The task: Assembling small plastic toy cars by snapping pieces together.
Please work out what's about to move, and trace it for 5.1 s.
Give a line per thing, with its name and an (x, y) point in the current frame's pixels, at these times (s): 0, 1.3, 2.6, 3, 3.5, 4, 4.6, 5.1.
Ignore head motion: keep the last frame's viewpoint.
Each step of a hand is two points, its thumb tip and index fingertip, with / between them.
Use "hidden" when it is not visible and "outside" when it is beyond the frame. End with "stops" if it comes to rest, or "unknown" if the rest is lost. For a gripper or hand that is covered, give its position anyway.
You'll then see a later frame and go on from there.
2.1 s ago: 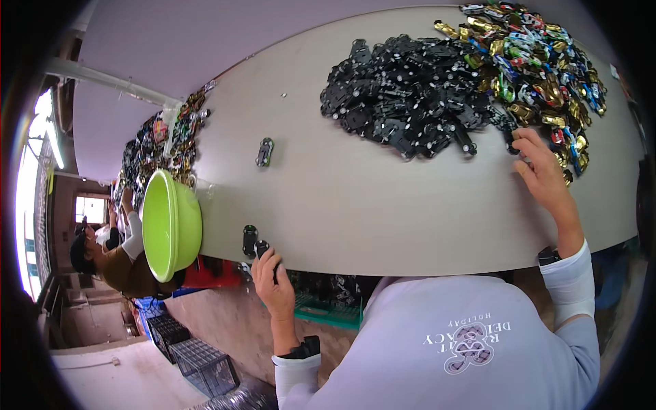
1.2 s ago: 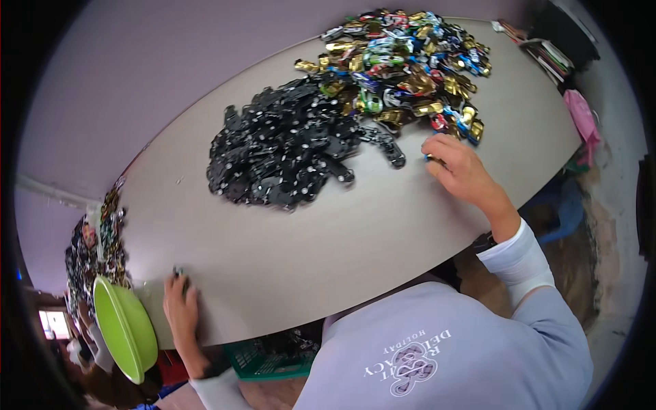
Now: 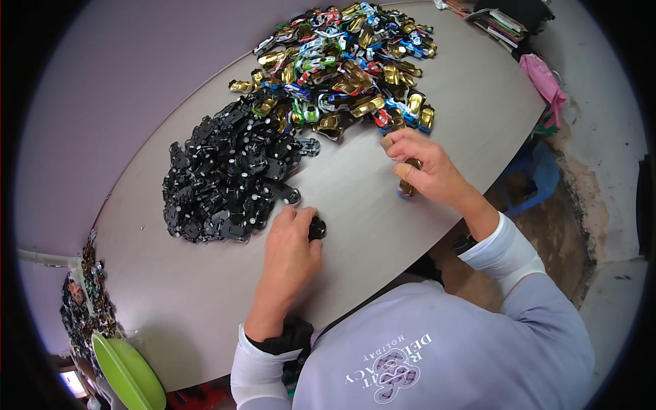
blue and gold toy car shell: (409, 178) (314, 213) (318, 222) (328, 216) (321, 216) (335, 203) (326, 212) (328, 219)
black toy car chassis: (316, 228) (306, 222) (313, 215) (323, 221) (321, 226) (317, 213) (321, 218) (328, 224)
left hand: (310, 239)/(314, 212) (317, 215)/(313, 190) (312, 211)/(320, 193) (328, 226)/(322, 192) (324, 220)/(322, 195) (307, 213)/(308, 187) (319, 218)/(317, 192) (325, 225)/(325, 209)
right hand: (397, 165)/(393, 156) (356, 175)/(351, 154) (327, 219)/(321, 208) (331, 210)/(323, 200) (335, 228)/(323, 208) (346, 212)/(333, 185) (340, 221)/(326, 200) (337, 224)/(329, 211)

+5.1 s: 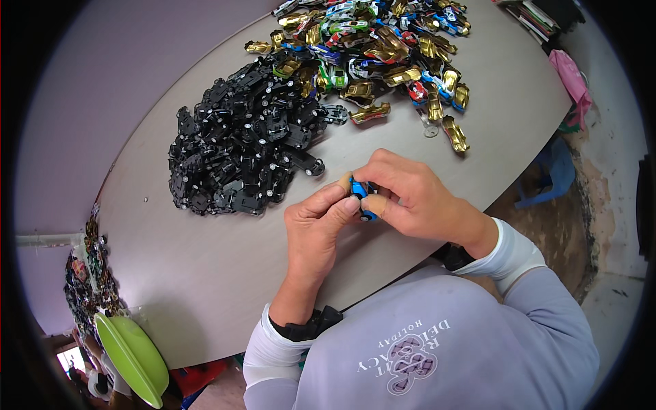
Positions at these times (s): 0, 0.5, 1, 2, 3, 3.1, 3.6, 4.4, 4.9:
blue and gold toy car shell: (361, 197) (359, 196) (357, 201) (331, 242) (186, 260) stops
black toy car chassis: (359, 202) (360, 205) (361, 209) (331, 251) hidden hidden hidden hidden hidden
red and gold toy car shell: (369, 114) (369, 114) (369, 114) (369, 114) (395, 177) (389, 175) (355, 189) (353, 188) (364, 177)
black toy car chassis: (306, 162) (306, 162) (306, 162) (306, 162) (317, 162) (317, 172) (334, 193) (346, 189) (332, 191)
left hand: (353, 202)/(353, 184) (373, 213)/(365, 189) (372, 213)/(367, 199) (339, 252)/(329, 218) (314, 173)/(314, 171) (313, 177)/(308, 182) (330, 188)/(324, 180) (359, 206)/(344, 171) (326, 194)/(321, 164)
right hand: (367, 202)/(360, 187) (385, 210)/(381, 194) (377, 197)/(378, 193) (353, 242)/(343, 234) (396, 156)/(393, 143) (397, 177)/(394, 166) (360, 195)/(347, 174) (361, 182)/(363, 179) (372, 194)/(366, 157)

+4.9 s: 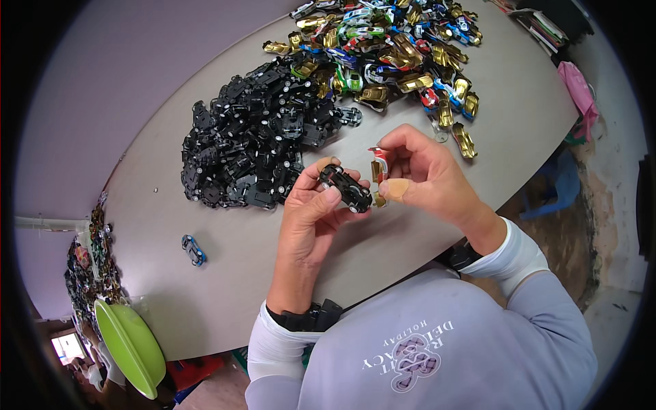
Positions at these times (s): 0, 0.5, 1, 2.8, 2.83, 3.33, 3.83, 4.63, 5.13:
red and gold toy car shell: (379, 174) (381, 178) (367, 193) hidden hidden hidden hidden (197, 274) (197, 274)
black toy car chassis: (345, 188) (348, 188) (358, 192) (362, 209) (366, 211) (367, 236) (205, 271) hidden hidden
red and gold toy car shell: (463, 141) (463, 141) (463, 141) (463, 141) (463, 141) (463, 141) (441, 138) (393, 171) (398, 167)
left hand: (340, 190)/(336, 162) (345, 194)/(337, 161) (363, 206)/(357, 176) (371, 205)/(363, 168) (373, 207)/(363, 167) (368, 242)/(359, 192) (207, 276)/(203, 261) (298, 203)/(298, 173) (284, 205)/(280, 178)
right hand: (384, 192)/(380, 157) (385, 194)/(382, 161) (383, 205)/(368, 183) (392, 178)/(389, 180) (391, 179)/(388, 181) (375, 229)/(369, 222) (435, 160)/(440, 151) (401, 187)/(391, 158) (414, 172)/(402, 165)

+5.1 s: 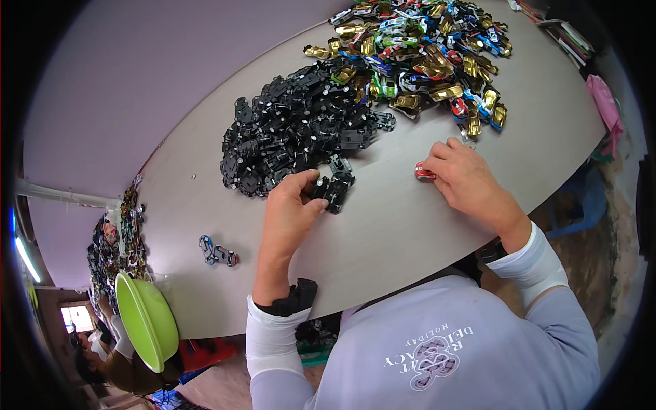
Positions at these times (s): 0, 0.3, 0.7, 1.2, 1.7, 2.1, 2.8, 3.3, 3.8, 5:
red and gold toy car shell: (426, 172) (422, 173) (422, 183) (432, 173) (423, 175) (411, 189) (416, 208) hidden hidden hidden
black toy car chassis: (324, 189) (339, 187) (397, 189) (394, 185) (397, 186) (401, 190) (414, 206) (399, 204) (394, 207) (333, 193)
yellow wrapped candy: hidden hidden hidden hidden hidden hidden hidden hidden (310, 208) (395, 220)
left hand: (317, 200)/(315, 174) (338, 194)/(343, 169) (404, 197)/(399, 166) (392, 189)/(388, 157) (396, 193)/(390, 160) (407, 205)/(404, 173) (419, 213)/(416, 187) (407, 208)/(401, 198) (403, 206)/(405, 188) (337, 191)/(343, 169)
right hand: (441, 178)/(430, 170) (430, 189)/(423, 170) (435, 182)/(417, 168) (431, 188)/(429, 151) (426, 195)/(424, 161) (423, 204)/(409, 182) (428, 205)/(426, 197) (417, 203)/(414, 197) (419, 198)/(419, 191) (398, 226)/(396, 220)

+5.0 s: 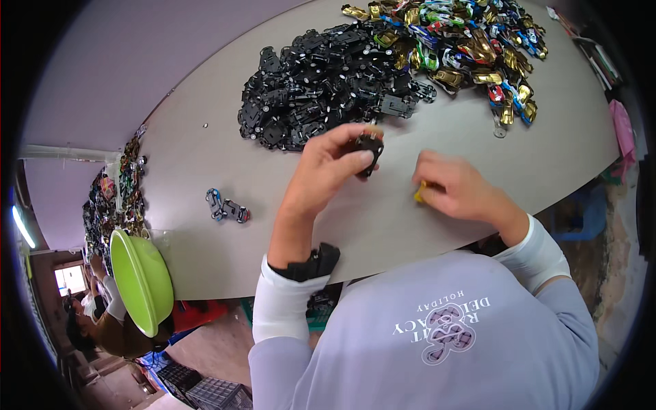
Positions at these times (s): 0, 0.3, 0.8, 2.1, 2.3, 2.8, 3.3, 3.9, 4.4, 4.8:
blue and gold toy car shell: (215, 204) (215, 204) (215, 204) (204, 257) (210, 290) hidden hidden hidden hidden hidden
black toy car chassis: (366, 155) (383, 204) (356, 188) (240, 289) (232, 296) hidden hidden hidden hidden hidden
yellow wrapped candy: (420, 192) (398, 185) (366, 167) stops
yellow wrapped candy: (372, 222) (372, 222) (372, 222) (372, 222) (368, 222) (396, 217) (423, 161) (383, 215) stops
green plastic basket: hidden (297, 336) (297, 336) (297, 336) (297, 336) (297, 336) (297, 336) (288, 293) (306, 293) (314, 301)
left hand: (372, 153)/(378, 132) (385, 208)/(382, 191) (360, 197)/(356, 188) (232, 263)/(220, 249) (235, 294)/(222, 284) (328, 284)/(317, 275) (309, 298)/(296, 298) (323, 321)/(317, 321) (350, 327)/(328, 336) (365, 312)/(360, 308)
right hand: (424, 199)/(422, 192) (412, 189)/(406, 182) (371, 187)/(369, 183) (400, 264)/(386, 261) (383, 271)/(363, 276) (377, 287)/(369, 292) (401, 195)/(386, 189) (327, 259)/(294, 272) (332, 258)/(298, 268) (331, 265)/(298, 275)

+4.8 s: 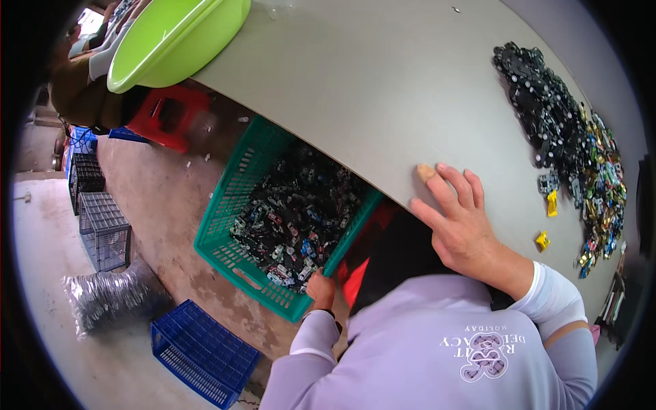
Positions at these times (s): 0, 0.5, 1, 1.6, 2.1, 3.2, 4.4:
green plastic basket: (287, 220) (302, 202) (302, 202) (302, 202) (302, 202) (302, 202) (296, 206)
left hand: (324, 276)/(323, 267) (332, 259)/(324, 255) (376, 177)/(374, 175) (369, 181)/(367, 180) (351, 180)/(352, 175) (322, 259)/(319, 252) (331, 267)/(321, 261)
right hand: (445, 227)/(417, 204) (451, 217)/(436, 170) (456, 219)/(442, 161) (488, 247)/(495, 192) (492, 231)/(496, 174) (420, 183)/(391, 145) (504, 153)/(485, 132)

